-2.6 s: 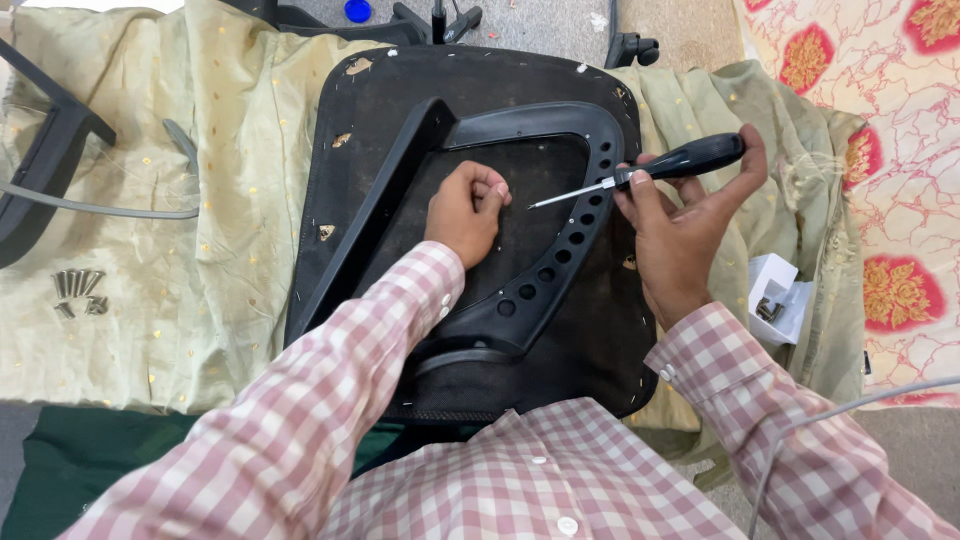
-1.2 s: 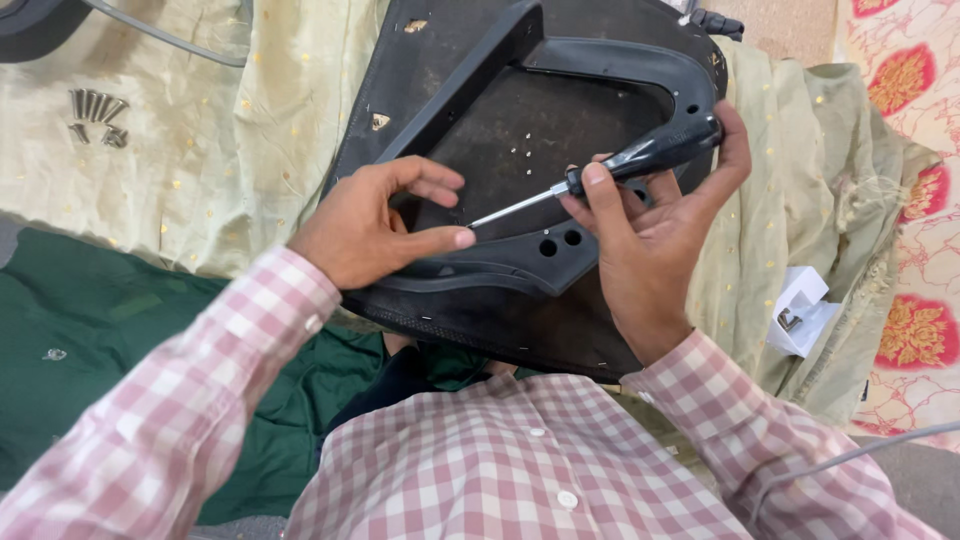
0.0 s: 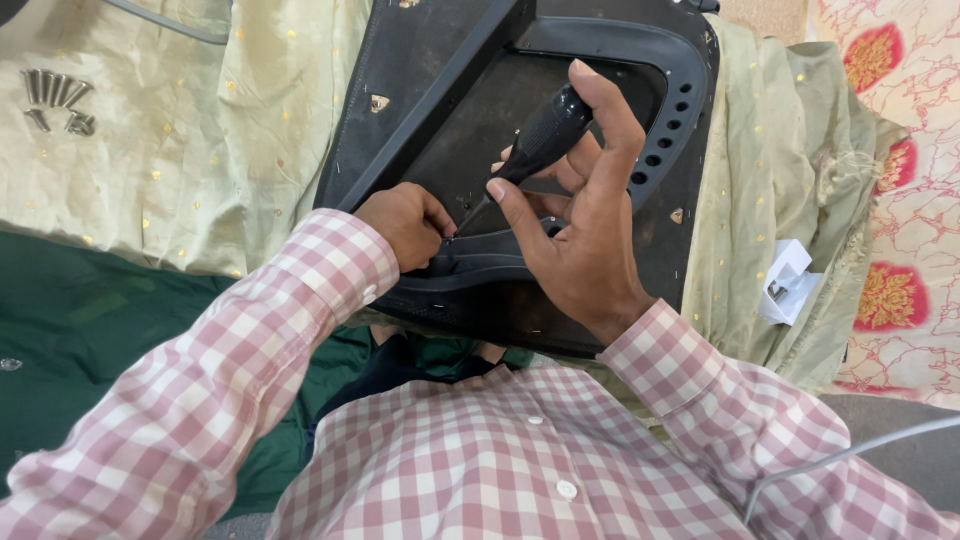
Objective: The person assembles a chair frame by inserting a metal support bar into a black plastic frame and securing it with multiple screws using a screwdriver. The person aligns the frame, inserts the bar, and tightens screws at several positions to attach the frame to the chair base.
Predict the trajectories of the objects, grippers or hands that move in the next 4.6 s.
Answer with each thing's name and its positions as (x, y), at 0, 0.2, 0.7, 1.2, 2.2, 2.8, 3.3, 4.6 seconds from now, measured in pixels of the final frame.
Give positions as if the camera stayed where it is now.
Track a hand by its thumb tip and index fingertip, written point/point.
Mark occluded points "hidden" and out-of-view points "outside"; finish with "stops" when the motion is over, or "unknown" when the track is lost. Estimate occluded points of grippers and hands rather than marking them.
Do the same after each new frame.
black-handled screwdriver: (523, 160) (507, 163) (479, 172) (439, 173) (472, 167) (454, 182) (466, 199) (493, 187)
left hand: (430, 241)/(447, 237) (428, 242)/(450, 235) (430, 245)/(451, 238) (437, 240)/(449, 237) (441, 248)/(455, 237) (451, 239)/(446, 229) (447, 240)/(448, 239) (433, 251)/(447, 245)
right hand: (496, 184)/(586, 87) (482, 196)/(560, 103) (457, 187)/(490, 105) (452, 163)/(481, 133) (459, 212)/(488, 93) (435, 221)/(450, 118) (442, 227)/(457, 134) (474, 213)/(509, 117)

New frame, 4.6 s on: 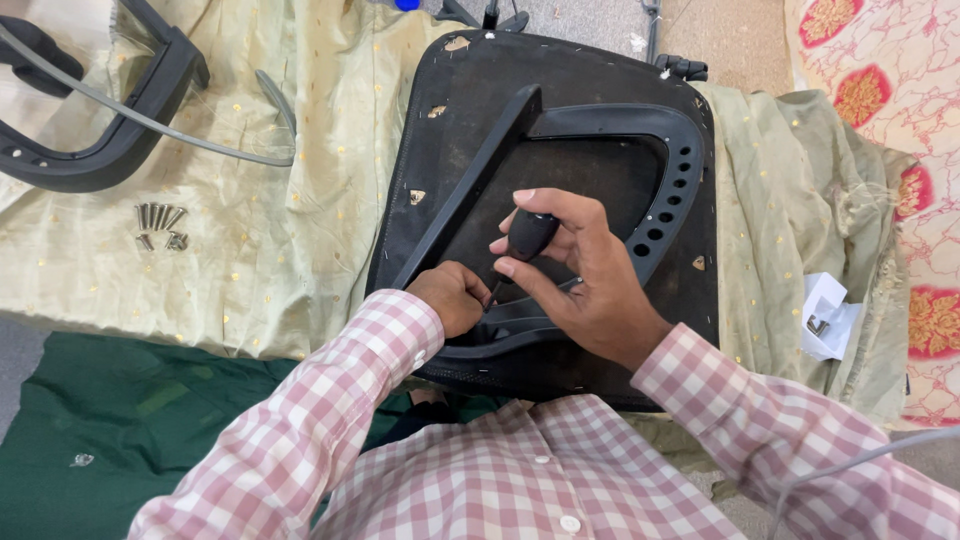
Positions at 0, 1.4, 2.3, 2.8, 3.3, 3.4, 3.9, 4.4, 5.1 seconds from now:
black-handled screwdriver: (519, 251) (496, 258) (461, 292) (541, 250) (697, 177) (676, 185) (747, 171) (834, 97) (777, 59)
small silver screw: hidden hidden hidden (464, 322) (584, 215) (577, 228) (587, 206) (656, 131) (630, 125)
left hand: (474, 310)/(486, 303) (478, 299)/(471, 305) (461, 313)/(472, 306) (460, 317)/(469, 313) (468, 314)/(470, 313) (469, 314)/(472, 312) (587, 216)/(589, 205) (626, 130)/(633, 135) (613, 126)/(620, 138)
right hand: (506, 273)/(525, 195) (467, 290)/(499, 183) (455, 318)/(470, 243) (522, 268)/(605, 186) (676, 174)/(757, 144) (653, 181)/(730, 149) (753, 153)/(843, 122) (857, 69)/outside (786, 54)/outside

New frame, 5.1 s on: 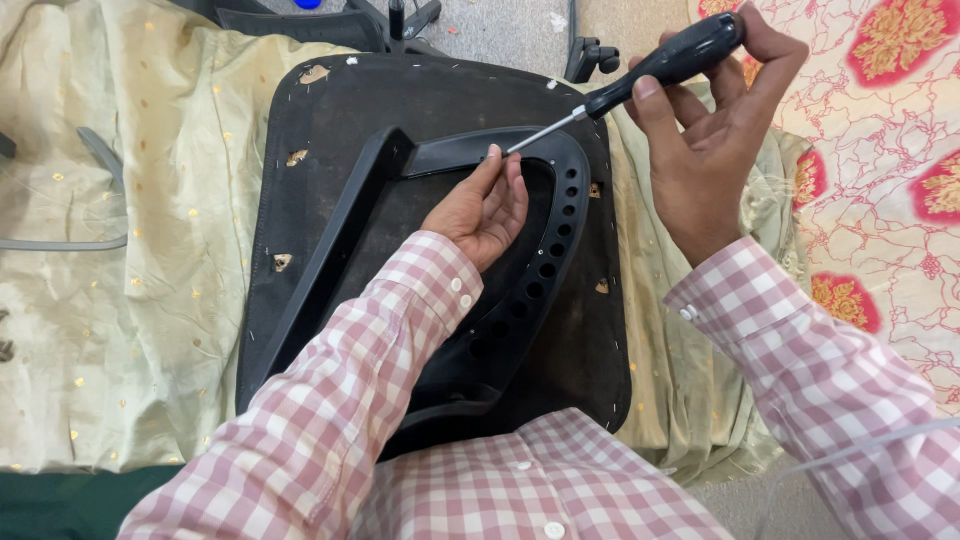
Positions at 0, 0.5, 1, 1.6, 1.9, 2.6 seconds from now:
black-handled screwdriver: (633, 84) (605, 80) (599, 71) (588, 75) (547, 84) (484, 76)
small silver screw: (507, 153) (488, 142) (478, 144) (482, 143) (478, 160) (473, 166)
left hand: (498, 148)/(508, 159) (477, 132)/(493, 141) (465, 137)/(481, 149) (443, 145)/(485, 178) (463, 153)/(487, 164) (465, 157)/(493, 170)
right hand: (643, 77)/(745, 23) (600, 75)/(709, 12) (593, 87)/(695, 14) (578, 85)/(663, 15) (538, 98)/(584, 22) (482, 66)/(487, 7)

